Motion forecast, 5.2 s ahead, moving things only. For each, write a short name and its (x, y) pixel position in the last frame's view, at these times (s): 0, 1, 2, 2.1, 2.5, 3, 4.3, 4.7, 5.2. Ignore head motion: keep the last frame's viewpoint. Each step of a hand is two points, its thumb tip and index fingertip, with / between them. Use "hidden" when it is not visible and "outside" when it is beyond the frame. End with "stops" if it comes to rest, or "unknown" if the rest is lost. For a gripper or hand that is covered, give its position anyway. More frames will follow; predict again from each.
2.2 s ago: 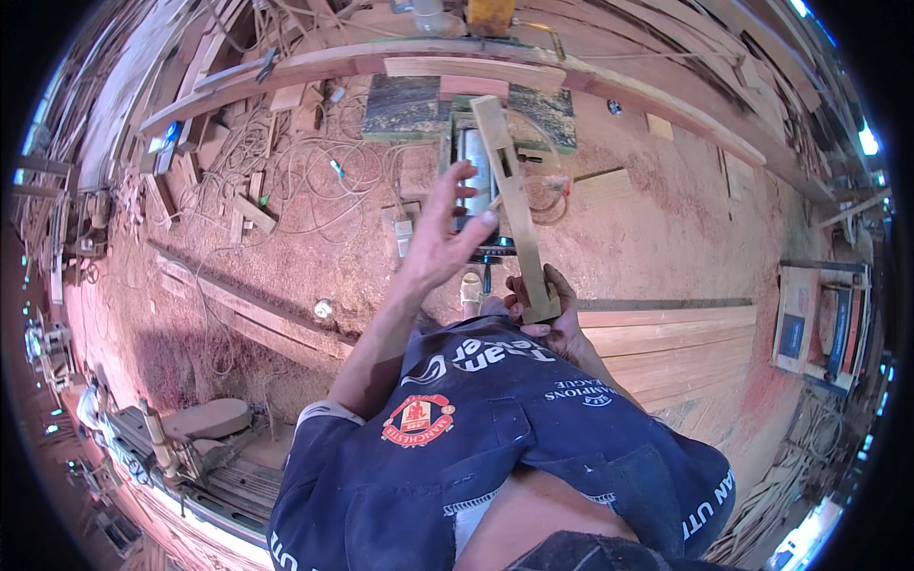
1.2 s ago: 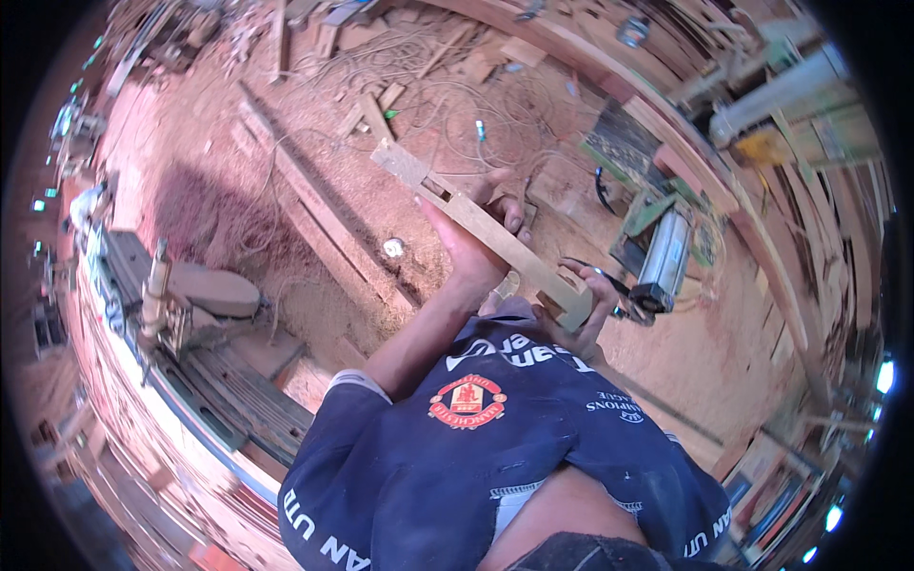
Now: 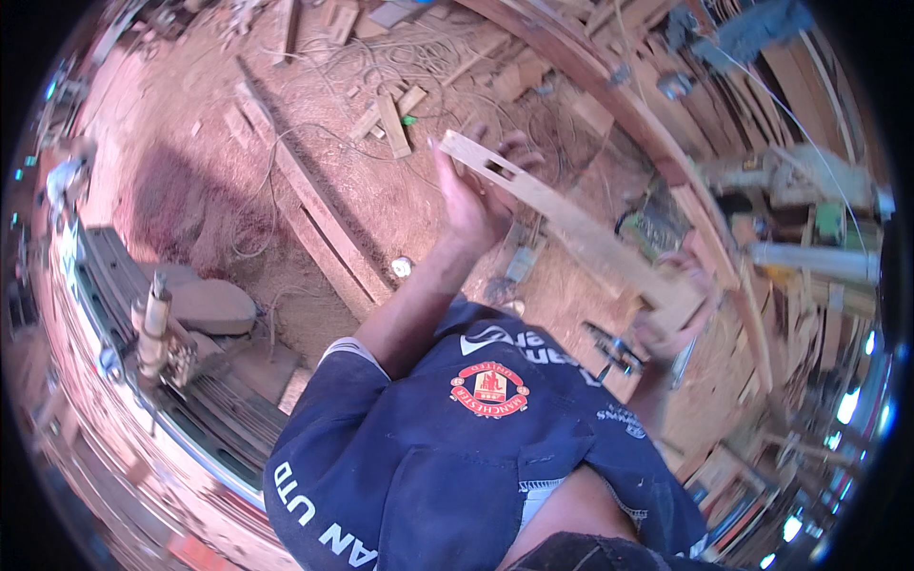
pale wooden piece with mortise slot and block end: (571, 224) (697, 374) (657, 308) (654, 307) (649, 295) (650, 298) (583, 327) (561, 328) (575, 300)
left hand: (435, 144)/(504, 127) (728, 252)/(728, 264) (700, 238)/(701, 207) (696, 235)/(697, 206) (684, 217)/(681, 188) (685, 216)/(684, 192) (620, 271)/(611, 265) (575, 282)/(566, 276) (545, 292)/(537, 277)
right hand: (636, 311)/(694, 270) (675, 441)/(706, 456) (653, 383)/(638, 360) (650, 379)/(631, 356) (650, 366)/(628, 345) (649, 372)/(626, 350) (584, 335)/(564, 324) (572, 315)/(560, 328) (596, 284)/(569, 291)

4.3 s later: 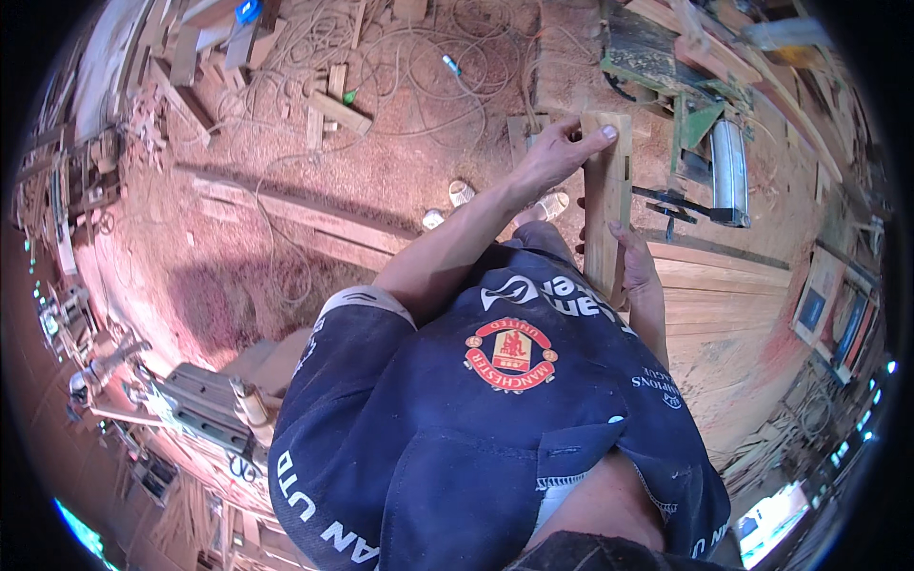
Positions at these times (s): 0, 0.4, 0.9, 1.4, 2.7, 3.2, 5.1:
pale wooden piece with mortise slot and block end: (608, 211) (594, 214) (590, 180) (614, 163) (552, 205) (541, 233) (497, 350)
left hand: (611, 134)/(603, 127) (575, 166)/(567, 159) (550, 192)/(538, 176) (531, 176)/(523, 163) (452, 139)/(438, 129) (365, 164)/(361, 172) (616, 242)/(615, 227)
right hand: (614, 218)/(591, 212) (597, 196)/(596, 212) (601, 152)/(580, 173) (634, 135)/(590, 165) (557, 201)/(568, 217) (550, 216)/(545, 232) (507, 356)/(480, 345)

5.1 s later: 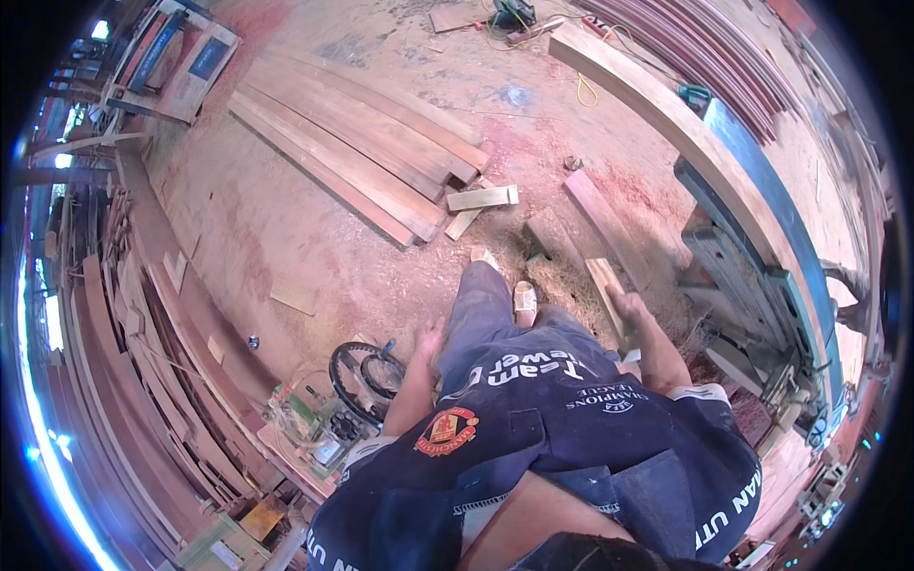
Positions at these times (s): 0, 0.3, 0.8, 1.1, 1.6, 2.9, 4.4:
pale wooden piece with mortise slot and block end: (611, 300) (584, 225) (466, 55) outside outside outside outside
thin reddish wooden slat: hidden hidden hidden hidden hidden (333, 26) outside
left hand: (442, 319)/(435, 320) (431, 301)/(433, 298) (378, 138)/(382, 146) (366, 121)/(372, 133) (364, 78)/(372, 85) (334, 26)/(332, 27) outside
right hand: (608, 294)/(621, 311) (578, 200)/(587, 221) (452, 32)/(465, 56) outside outside outside outside

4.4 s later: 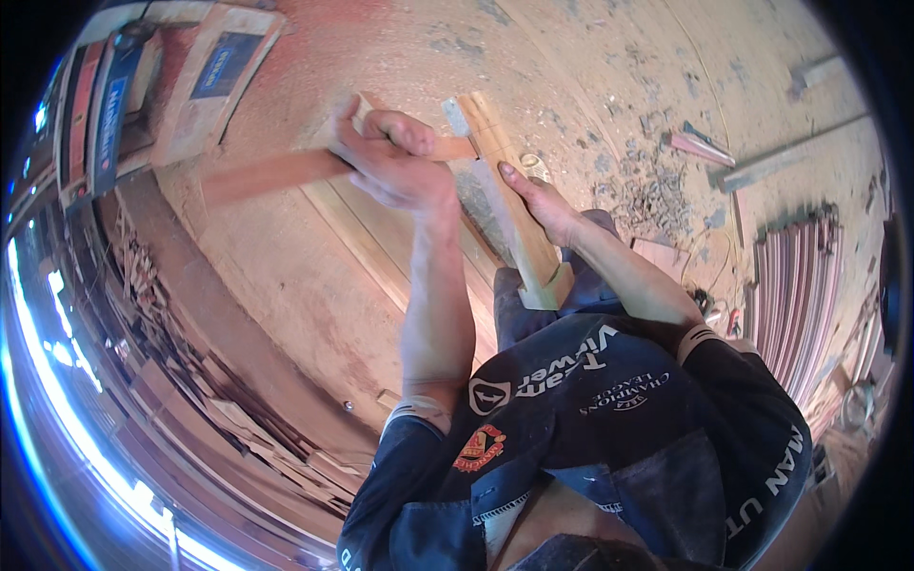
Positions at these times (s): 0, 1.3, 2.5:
pale wooden piece with mortise slot and block end: (511, 203) (413, 409) (508, 505)
thin reddish wooden slat: (336, 161) (413, 535) (562, 546)
left hand: (345, 132)/(366, 103) (416, 558)/(406, 536) (566, 559)/(561, 548)
right hand: (501, 164)/(494, 193) (377, 404)/(424, 411) (510, 517)/(511, 496)

